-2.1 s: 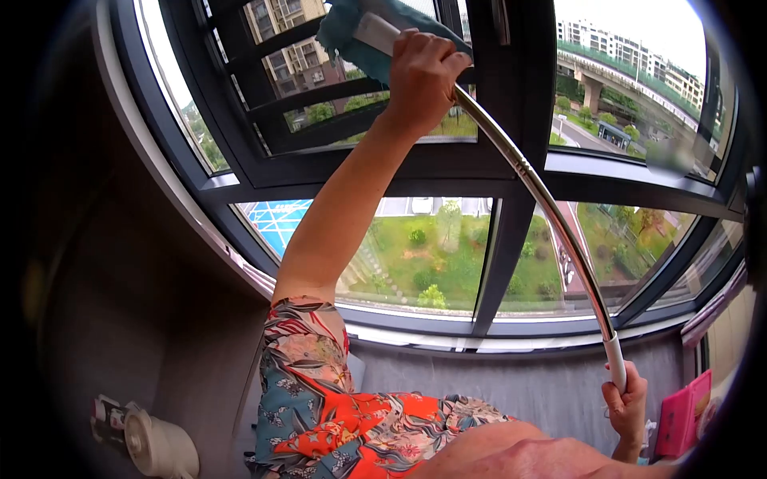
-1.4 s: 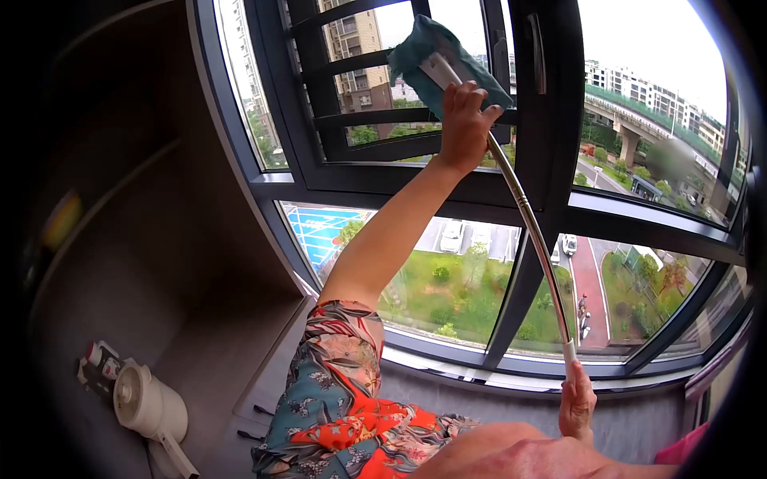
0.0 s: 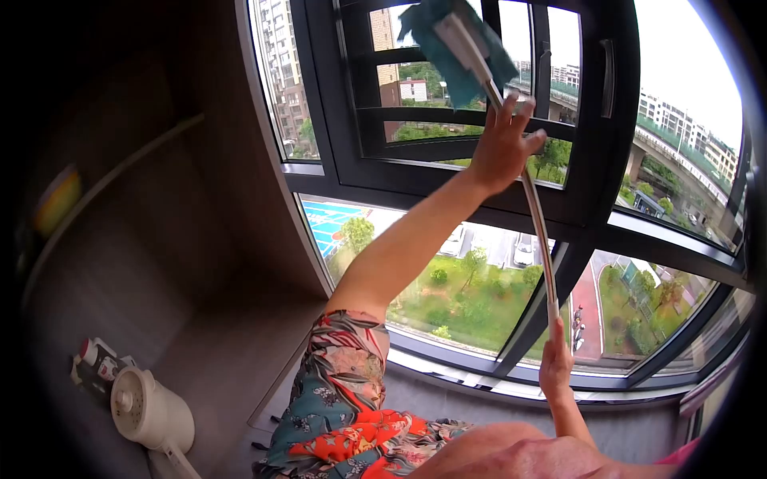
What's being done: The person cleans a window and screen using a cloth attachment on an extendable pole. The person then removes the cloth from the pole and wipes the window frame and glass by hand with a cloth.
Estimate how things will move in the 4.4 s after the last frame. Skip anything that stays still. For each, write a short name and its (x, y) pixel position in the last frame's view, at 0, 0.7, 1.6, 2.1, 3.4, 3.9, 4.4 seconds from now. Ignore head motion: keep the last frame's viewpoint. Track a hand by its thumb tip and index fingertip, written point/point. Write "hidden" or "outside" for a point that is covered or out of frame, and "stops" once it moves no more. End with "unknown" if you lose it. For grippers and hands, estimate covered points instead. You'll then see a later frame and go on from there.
extendable metal pole with white flat head: (529, 186) (586, 168) outside outside hidden (602, 206) (545, 154)
teal cleaning cloth: (455, 46) (516, 7) hidden hidden hidden hidden (454, 15)
left hand: (527, 143)/(543, 134) (585, 158)/(606, 144) (138, 245)/(111, 232) (188, 217)/(160, 209) (219, 224)/(197, 216) (206, 251)/(181, 246) (491, 125)/(471, 97)
right hand: (551, 341)/(564, 318) (582, 322)/(601, 300) outside/(614, 2) outside outside (581, 311)/(585, 316) (572, 283)/(582, 291)

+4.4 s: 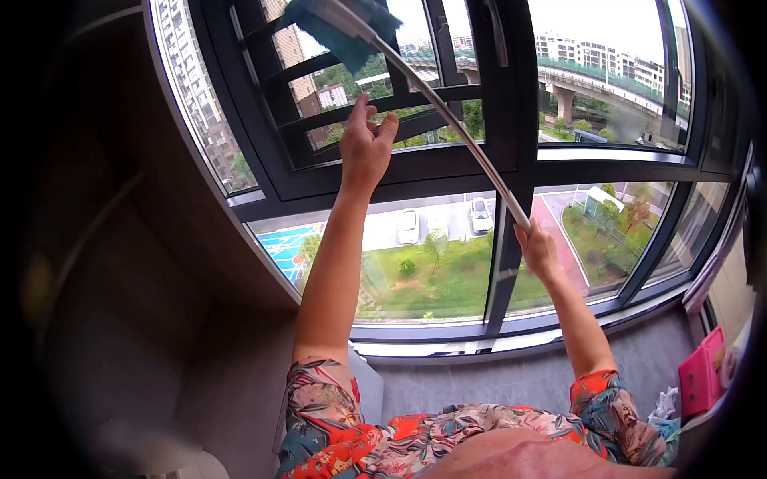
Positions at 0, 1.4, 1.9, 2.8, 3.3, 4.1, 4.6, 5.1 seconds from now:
extendable metal pole with white flat head: (455, 123) (439, 145) (377, 196) (367, 201) (431, 227) (447, 198) (392, 220) (457, 250)
teal cleaning cloth: (344, 26) (377, 60) (302, 115) (290, 130) (348, 134) (382, 138) (305, 176) (368, 167)
left hand: (392, 115)/(371, 97) (408, 60)/(402, 64) (345, 140)/(346, 145) (335, 149)/(336, 152) (405, 174)/(399, 175) (409, 139)/(403, 139) (345, 162)/(344, 163) (432, 208)/(428, 204)
right hand: (517, 226)/(529, 230) (476, 256)/(481, 260) (455, 287)/(462, 288) (447, 294)/(455, 296) (491, 345)/(497, 352) (492, 310)/(499, 316) (466, 302)/(475, 305) (525, 357)/(532, 358)

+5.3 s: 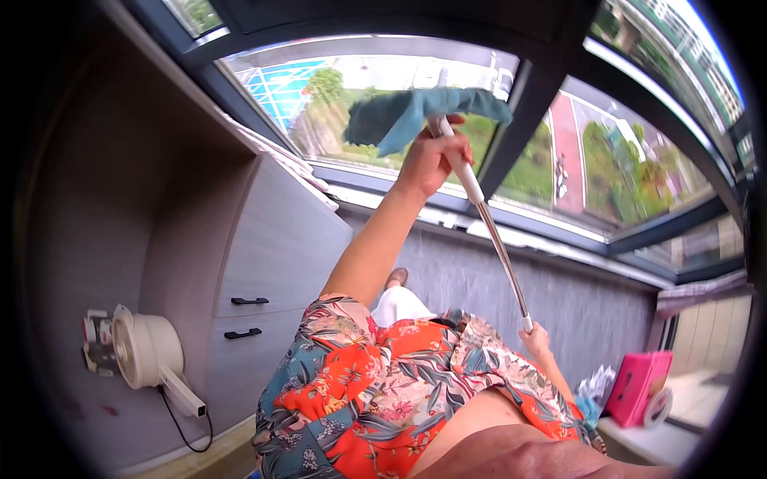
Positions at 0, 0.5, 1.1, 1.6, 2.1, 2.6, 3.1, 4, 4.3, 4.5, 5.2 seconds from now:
extendable metal pole with white flat head: (483, 210) (535, 332) (494, 365) (472, 368) (438, 378) (453, 440) (444, 412) (349, 358) (344, 350) (360, 346) (332, 369)
teal cleaning cloth: (413, 115) (539, 291) (527, 336) (519, 351) (562, 294) (524, 296) (490, 293) hidden hidden hidden hidden
teal cleaning cloth: (587, 411) (587, 411) (587, 411) (587, 411) (587, 411) (587, 411) (587, 411) (478, 302) (491, 257) (494, 234) (471, 245)
white striped cloth: (596, 384) (596, 384) (596, 384) (596, 384) (596, 384) (596, 384) (596, 384) (596, 384) (596, 384) (596, 384) (535, 248)
left hand: (461, 138)/(460, 123) (543, 286)/(553, 281) (518, 323)/(520, 333) (541, 305)/(536, 312) (600, 261)/(602, 274) (542, 288)/(535, 290) (489, 285)/(482, 282) (500, 305)/(496, 297) (491, 238)/(489, 239) (493, 256)/(490, 251) (518, 268)/(519, 258)
right hand: (520, 332)/(527, 329) (519, 331)/(530, 316) (481, 373)/(483, 377) (457, 371)/(456, 377) (422, 385)/(423, 390) (443, 423)/(440, 425) (435, 391)/(440, 392) (346, 351)/(345, 352) (338, 352)/(339, 355) (349, 352)/(352, 358) (335, 367)/(347, 370)

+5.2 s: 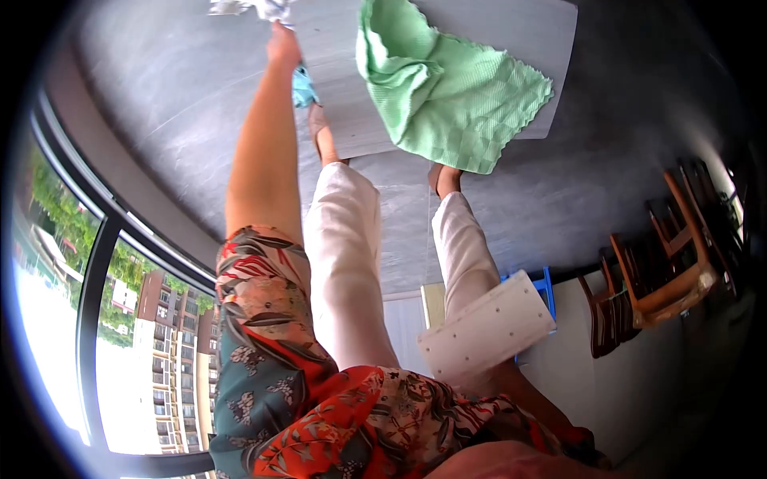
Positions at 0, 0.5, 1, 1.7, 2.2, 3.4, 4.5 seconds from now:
extendable metal pole with white flat head: (488, 329) (481, 300) (448, 268) (473, 258) (487, 289) (368, 283) (373, 273)
teal cleaning cloth: (303, 87) (340, 134) (495, 216) (512, 423) hidden (514, 434) hidden
white striped cloth: (258, 8) (283, 43) (399, 140) (508, 260) hidden (534, 336) outside
light green cloth: (449, 90) (449, 90) (401, 60) (437, 238) (491, 182) (453, 329) (425, 350)
small grey wooden stool: (431, 74) (431, 74) (431, 74) (431, 74) (431, 74) (431, 74) (529, 143)
left hand: (299, 31)/(284, 31) (283, 122)/(273, 129) (336, 72)/(311, 85) (346, 188)/(314, 174) (431, 144)/(405, 107) (370, 277)/(360, 265) (396, 279)/(389, 264)
right hand: (488, 320)/(491, 308) (490, 308)/(494, 295) (463, 282)/(466, 278) (455, 288)/(455, 282) (459, 307)/(455, 299) (429, 225)/(417, 221) (547, 179)/(536, 171)

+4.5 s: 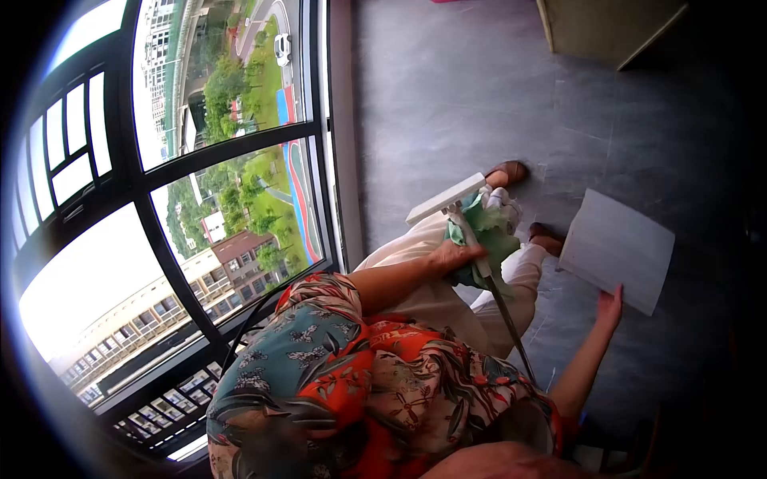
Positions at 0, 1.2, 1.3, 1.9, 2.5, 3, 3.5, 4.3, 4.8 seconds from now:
extendable metal pole with white flat head: (472, 245) hidden (727, 307) (731, 279) (723, 334) (728, 344) hidden hidden hidden
teal cleaning cloth: hidden (714, 383) (717, 302) (712, 287) hidden hidden hidden hidden hidden
white striped cloth: (503, 206) (695, 393) (691, 324) (711, 310) (700, 348) (709, 337) (716, 324) (719, 346) (712, 368)
light green cloth: (489, 237) hidden (745, 256) (731, 277) (706, 361) (707, 379) (720, 369) (719, 375) (719, 365)
small grey wooden stool: (616, 249) (550, 434) (536, 410) (632, 432) (668, 429) (666, 408) (649, 413) outside outside
right hand: (621, 285)/(615, 278) (535, 439)/(535, 437) (517, 418)/(516, 418) (614, 436)/(610, 435) (656, 441)/(655, 439) (661, 430)/(660, 426) (655, 431)/(651, 435) unknown

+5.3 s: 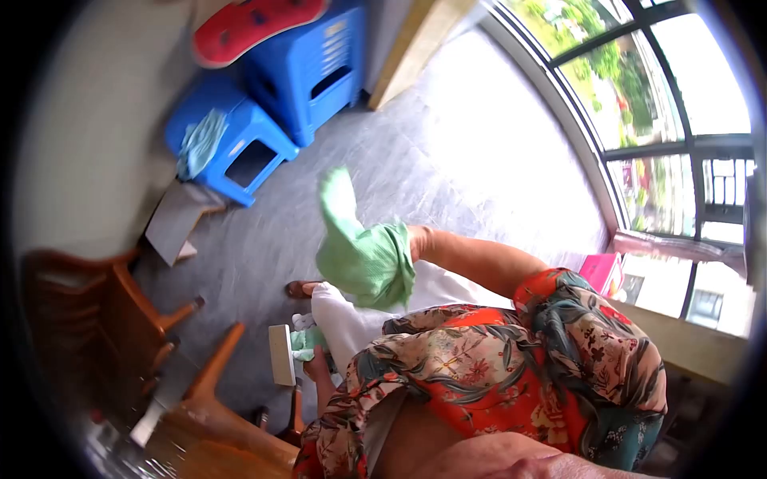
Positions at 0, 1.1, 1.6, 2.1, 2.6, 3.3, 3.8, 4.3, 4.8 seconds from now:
extendable metal pole with white flat head: (285, 354) (261, 200) (248, 205) (264, 205) (309, 223) (347, 209) (347, 212) stops
teal cleaning cloth: hidden hidden hidden hidden hidden (258, 246) (253, 252) (238, 312) (244, 281)
white striped cloth: (303, 321) (303, 209) (288, 210) (299, 201) (312, 192) (283, 211) (267, 215) (251, 264) (235, 236)
light green cloth: (307, 342) (285, 203) (270, 202) (271, 201) (305, 184) (257, 192) (269, 161) (267, 172) (267, 172)
green cleaning cloth: (363, 254) (417, 202) (407, 203) (391, 204) (364, 195) (397, 219) (395, 225) stops
left hand: (333, 329)/(325, 336) (278, 229)/(261, 225) (266, 220)/(247, 212) (280, 228)/(265, 219) (317, 243)/(304, 239) (269, 231)/(259, 241) (249, 249)/(245, 254) (223, 301)/(220, 307) (226, 294)/(224, 298)
right hand: (426, 198)/(396, 202) (419, 249)/(411, 224) (417, 234)/(404, 215) (408, 241)/(392, 219) (363, 213)/(350, 208) (391, 211)/(372, 213) (390, 214)/(370, 219) (391, 217)/(372, 224) (390, 221)/(372, 224)

